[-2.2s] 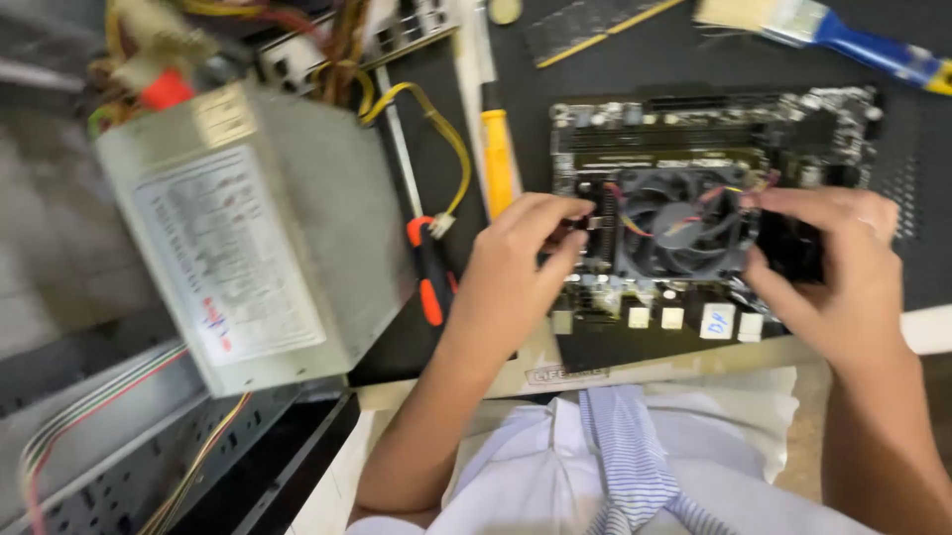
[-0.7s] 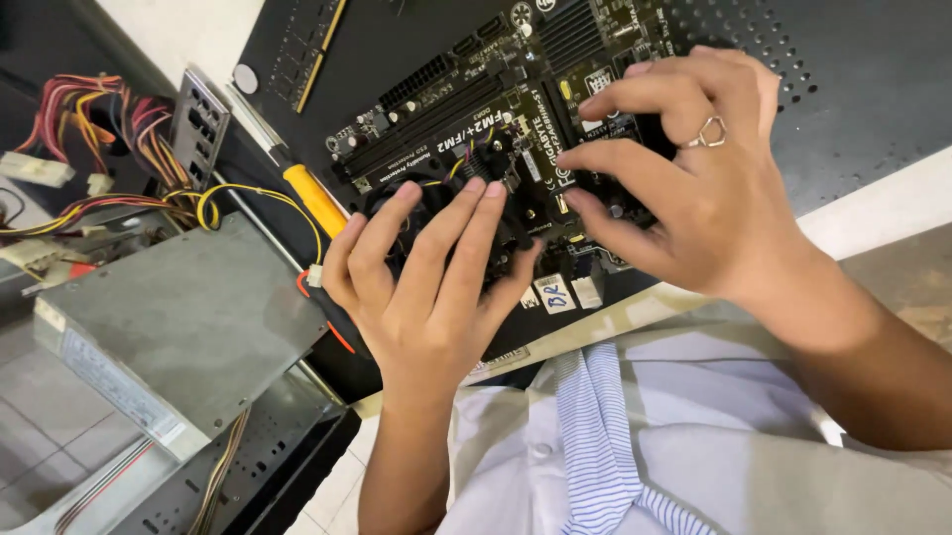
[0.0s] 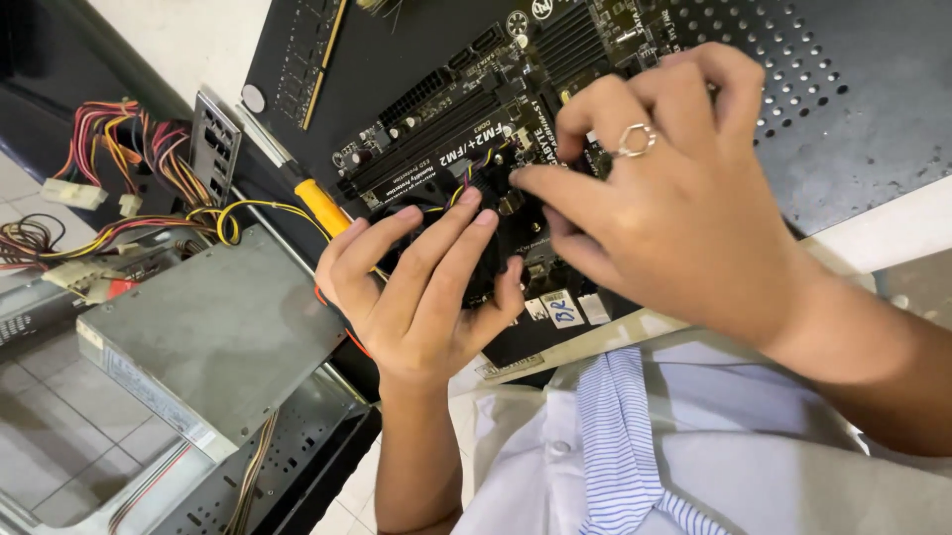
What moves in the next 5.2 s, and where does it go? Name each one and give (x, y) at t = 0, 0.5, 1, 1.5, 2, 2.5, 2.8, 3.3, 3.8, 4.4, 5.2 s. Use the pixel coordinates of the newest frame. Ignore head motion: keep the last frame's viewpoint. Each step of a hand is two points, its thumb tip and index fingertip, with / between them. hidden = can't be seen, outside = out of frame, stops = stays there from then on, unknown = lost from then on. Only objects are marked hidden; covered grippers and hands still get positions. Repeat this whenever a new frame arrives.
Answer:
black CPU cooler fan with heatsink and clip: (443, 235) (441, 230) (437, 239) (450, 234) (458, 233) (461, 232) (458, 231) (453, 229) (458, 229) (445, 251) (412, 256)
left hand: (502, 255)/(490, 219) (497, 244)/(494, 218) (546, 283)/(494, 217) (551, 228)/(504, 186) (559, 226)/(512, 191) (522, 239)/(491, 188) (521, 237)/(500, 200) (516, 225)/(502, 192) (516, 222)/(507, 196) (508, 235)/(488, 221) (329, 294)/(316, 264)
right hand: (559, 177)/(536, 180) (506, 181)/(520, 192) (505, 190)/(520, 184) (577, 165)/(529, 169) (537, 170)/(520, 178) (533, 188)/(534, 177) (526, 186)/(546, 185) (527, 194)/(524, 181) (529, 173)/(535, 171) (541, 264)/(505, 204) (515, 265)/(505, 204)

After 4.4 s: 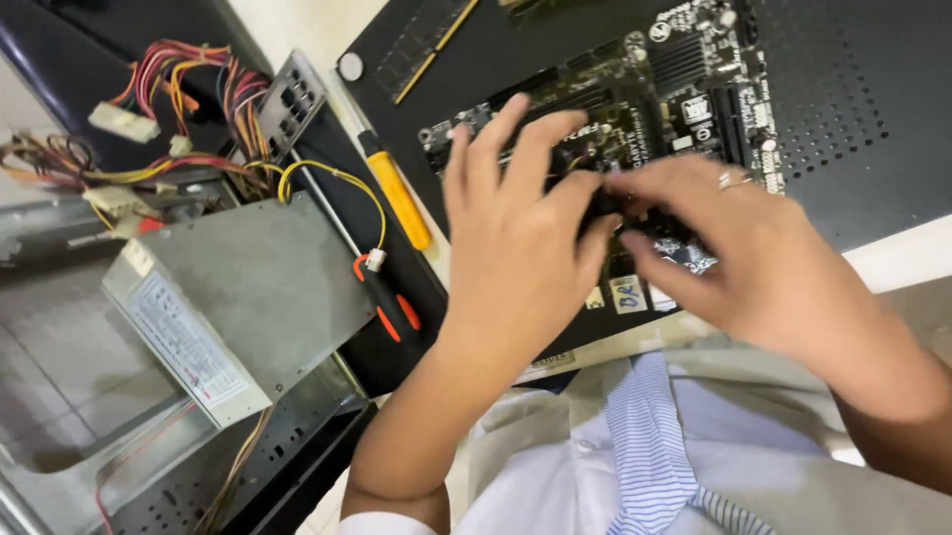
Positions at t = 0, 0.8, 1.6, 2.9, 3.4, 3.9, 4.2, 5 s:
black CPU cooler fan with heatsink and clip: (553, 215) (536, 210) (543, 213) (517, 221) (530, 209) (534, 202) (531, 206) (520, 214)
left hand: (604, 213)/(589, 198) (401, 255)/(398, 223) (443, 235)/(443, 232) (569, 235)/(559, 185) (577, 211)/(571, 198) (581, 215)/(585, 188) (585, 213)/(589, 185) (446, 242)/(441, 215)
right hand: (631, 242)/(607, 185) (598, 245)/(600, 188) (635, 208)/(634, 172) (649, 196)/(592, 177) (658, 192)/(587, 164) (649, 201)/(586, 158) (648, 201)/(591, 161) (599, 233)/(589, 181)

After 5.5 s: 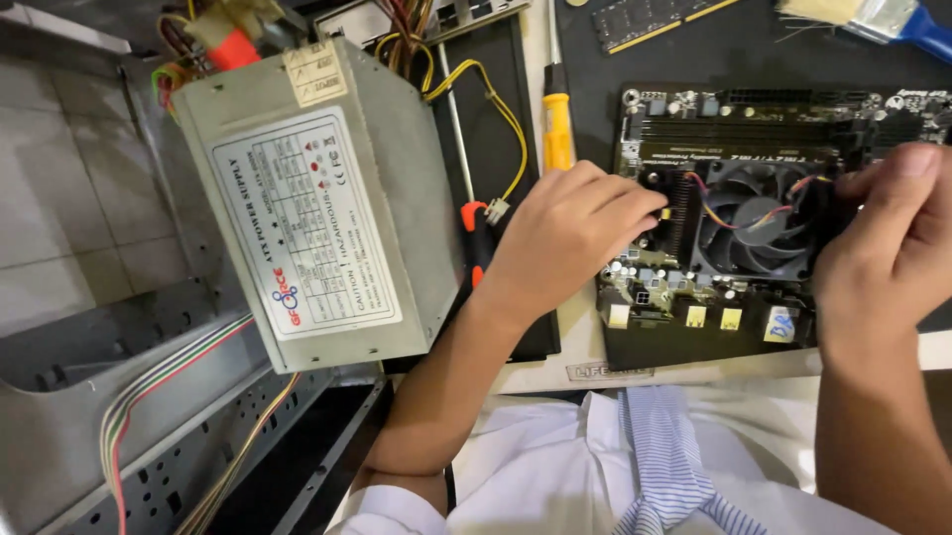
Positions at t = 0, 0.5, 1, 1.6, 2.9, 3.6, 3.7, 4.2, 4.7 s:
black CPU cooler fan with heatsink and clip: (756, 221) (758, 220) (756, 217) (752, 217) (736, 219) (733, 218) (735, 218) (726, 219) (722, 216)
left hand: (650, 214)/(652, 203) (643, 196)/(651, 204) (652, 198)/(656, 202) (657, 212)/(659, 197) (650, 200)/(665, 189) (649, 203)/(660, 194) (652, 201)/(660, 197) (648, 207)/(653, 197) (646, 207)/(653, 201)
right hand: (926, 162)/(855, 195) (944, 128)/(839, 200) (918, 105)/(839, 198) (858, 221)/(833, 196) (822, 215)/(825, 195) (820, 207)/(827, 199) (821, 204)/(827, 196) (844, 212)/(820, 209) (814, 210)/(823, 216)

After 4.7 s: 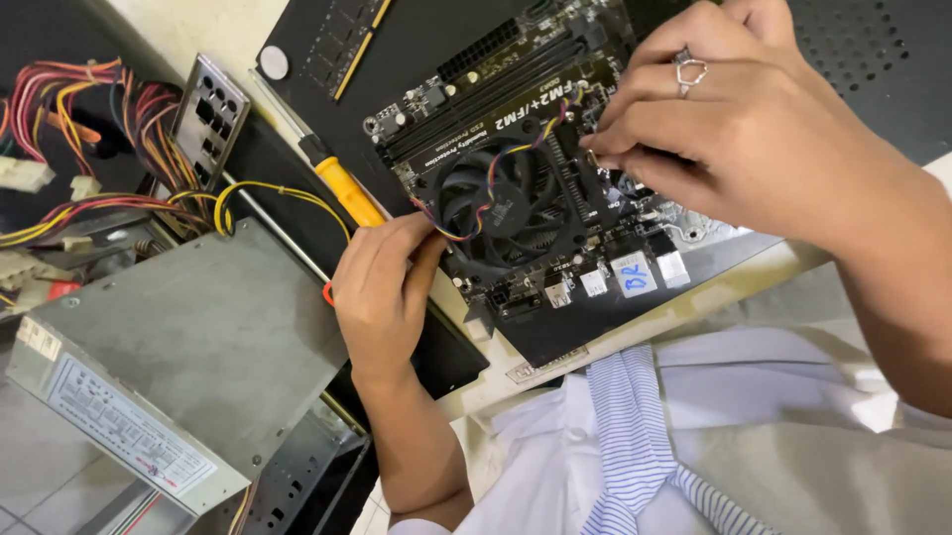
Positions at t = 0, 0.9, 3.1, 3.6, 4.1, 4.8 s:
black CPU cooler fan with heatsink and clip: (503, 208) (507, 204) (512, 187) (493, 194) (488, 218) (533, 191)
left hand: (435, 232)/(434, 225) (425, 226)/(427, 217) (418, 218)/(423, 199) (417, 204)/(416, 204) (405, 214)/(406, 210) (416, 223)/(422, 210)

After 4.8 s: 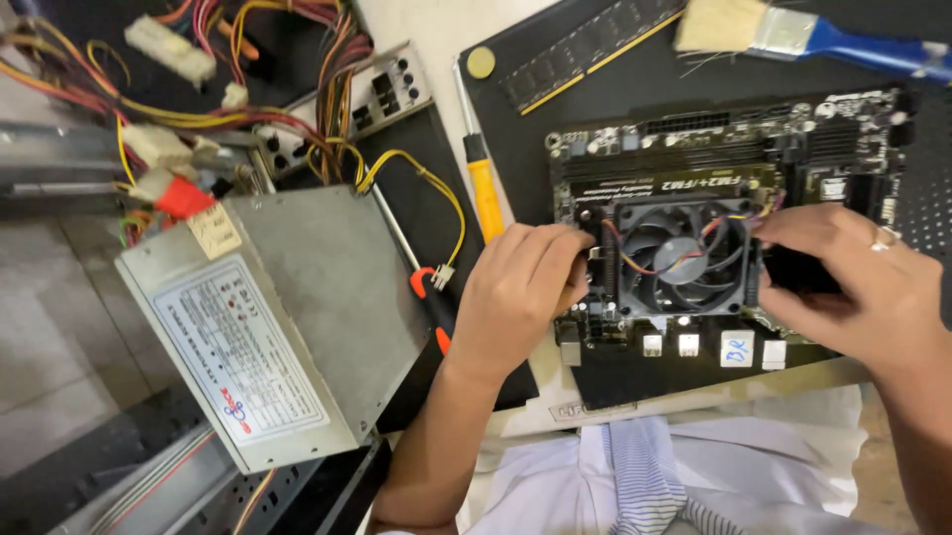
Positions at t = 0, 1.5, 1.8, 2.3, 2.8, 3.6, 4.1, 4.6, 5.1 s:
black CPU cooler fan with heatsink and clip: (680, 259) (671, 250) (671, 251) (671, 255) (669, 256) (672, 250) (689, 266) (697, 273) (666, 264)
left hand: (564, 252)/(581, 243) (567, 254)/(581, 241) (564, 254)/(579, 242) (566, 259)/(577, 244) (563, 259)/(577, 245) (572, 256)/(579, 243) (764, 265)/(756, 268) (747, 283)/(784, 240) (752, 322)/(762, 231)
right hand: (760, 264)/(760, 238) (748, 254)/(747, 228) (748, 255)/(746, 232) (749, 257)/(748, 230) (742, 256)/(758, 251) (751, 244)/(749, 233) (747, 255)/(749, 239) (752, 249)/(734, 233) (749, 259)/(739, 226)

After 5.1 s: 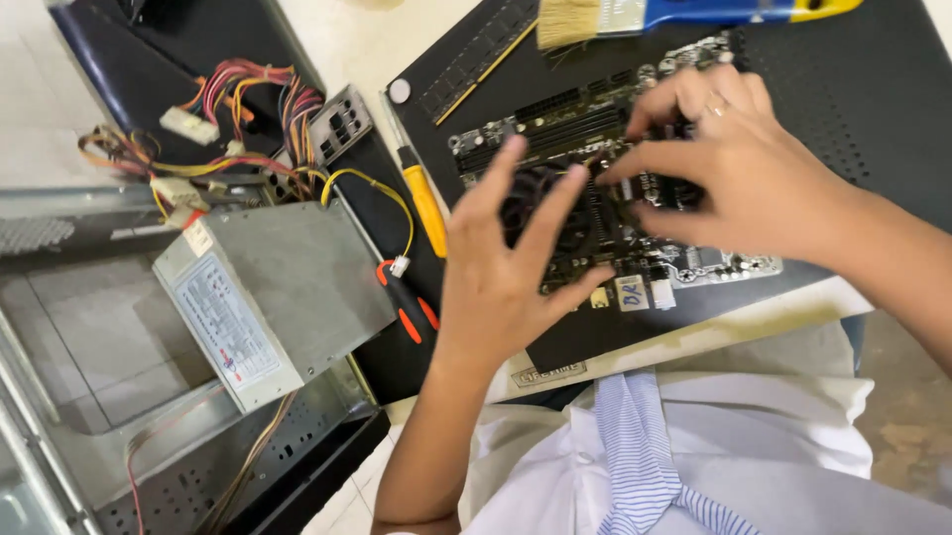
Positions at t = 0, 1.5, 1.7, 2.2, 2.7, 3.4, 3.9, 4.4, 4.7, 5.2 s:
black CPU cooler fan with heatsink and clip: (550, 220) (539, 211) (539, 211) (539, 211) (539, 214) (578, 204) (567, 209) stops
left hand: (611, 257)/(576, 174) (470, 218)/(467, 192) (486, 212)/(475, 203) (455, 206)/(461, 198) (451, 213)/(458, 184) (474, 225)/(463, 228) (473, 228)/(470, 217) stops
right hand: (633, 207)/(618, 179) (629, 140)/(601, 113) (590, 149)/(584, 135) (582, 107)/(572, 110) (600, 185)/(587, 188) (660, 210)/(654, 176) (642, 202)/(643, 185) (653, 205)/(642, 186) (646, 202)/(642, 187) (642, 204)/(643, 187)

